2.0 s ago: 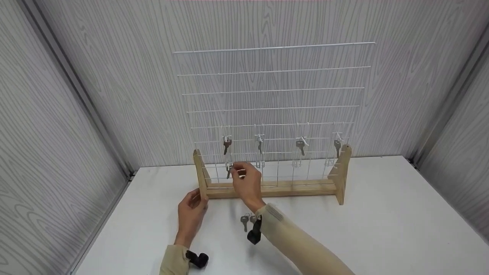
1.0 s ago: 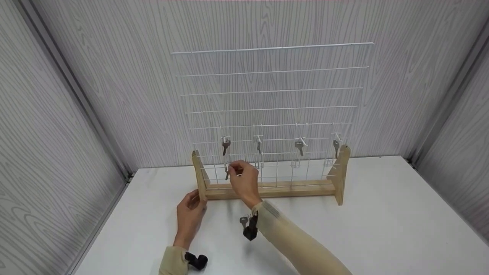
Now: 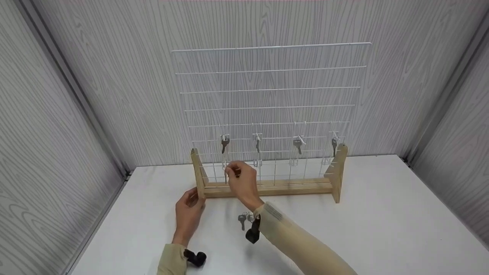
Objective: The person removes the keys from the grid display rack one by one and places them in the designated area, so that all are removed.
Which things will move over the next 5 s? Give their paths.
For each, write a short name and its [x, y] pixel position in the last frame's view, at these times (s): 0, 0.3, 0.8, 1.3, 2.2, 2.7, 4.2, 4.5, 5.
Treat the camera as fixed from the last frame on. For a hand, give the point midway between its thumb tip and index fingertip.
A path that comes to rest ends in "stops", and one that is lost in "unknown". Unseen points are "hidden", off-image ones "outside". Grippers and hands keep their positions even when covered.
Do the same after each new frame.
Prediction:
silver key: [226, 176] [226, 177] [228, 180] [228, 180] [244, 185] [253, 190] [267, 212] [267, 215] [267, 217]
right hand: [223, 165] [223, 166] [225, 168] [226, 170] [243, 174] [253, 179] [265, 200] stops

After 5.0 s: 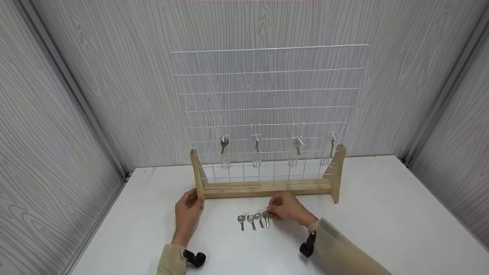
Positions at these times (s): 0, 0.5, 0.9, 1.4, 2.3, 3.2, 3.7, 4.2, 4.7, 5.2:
right hand: [265, 205] [264, 207] [264, 208] [264, 208] [271, 193] [298, 162] [322, 146] [336, 137] stops

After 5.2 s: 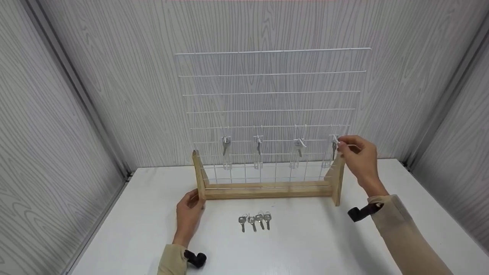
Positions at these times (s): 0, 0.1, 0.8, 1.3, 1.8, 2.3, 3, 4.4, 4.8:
silver key: [334, 149] [334, 149] [335, 150] [336, 150] [336, 154] [325, 160] [304, 170] [284, 197] [279, 205]
right hand: [335, 138] [335, 138] [334, 138] [336, 138] [336, 142] [326, 149] [304, 158] [283, 185] [278, 193]

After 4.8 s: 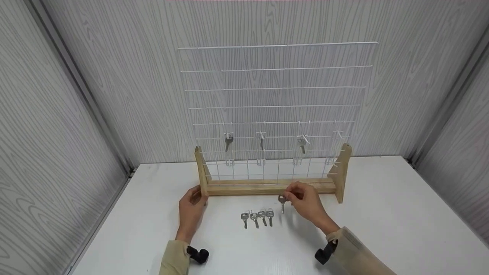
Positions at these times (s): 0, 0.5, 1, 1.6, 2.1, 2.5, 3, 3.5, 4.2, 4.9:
silver key: [282, 202] [277, 211] [278, 215] stops
right hand: [281, 190] [277, 198] [277, 203] [276, 204] [275, 204] [274, 202] [275, 196] [281, 189] [290, 176] [296, 162]

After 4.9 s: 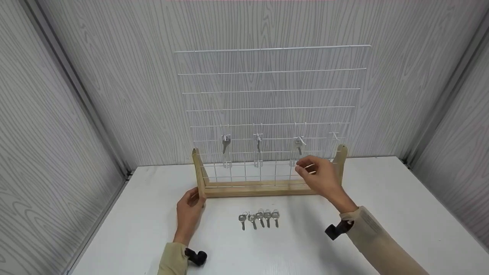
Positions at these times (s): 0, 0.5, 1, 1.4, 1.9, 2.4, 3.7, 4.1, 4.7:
right hand: [293, 163] [298, 150] [299, 140] [298, 136] [296, 135] [297, 135] [301, 138] [303, 139] [304, 142]

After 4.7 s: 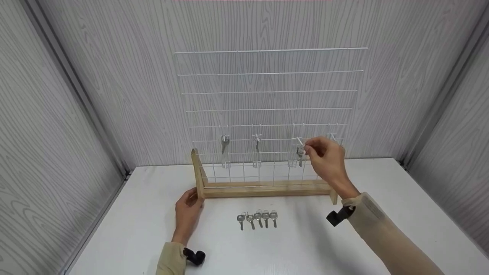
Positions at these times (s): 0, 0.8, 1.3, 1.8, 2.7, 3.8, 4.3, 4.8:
silver key: [300, 155] [299, 167] [292, 180] [287, 193] [283, 209] [282, 217] stops
right hand: [302, 143] [300, 156] [292, 168] [286, 181] [282, 197] [281, 205] stops

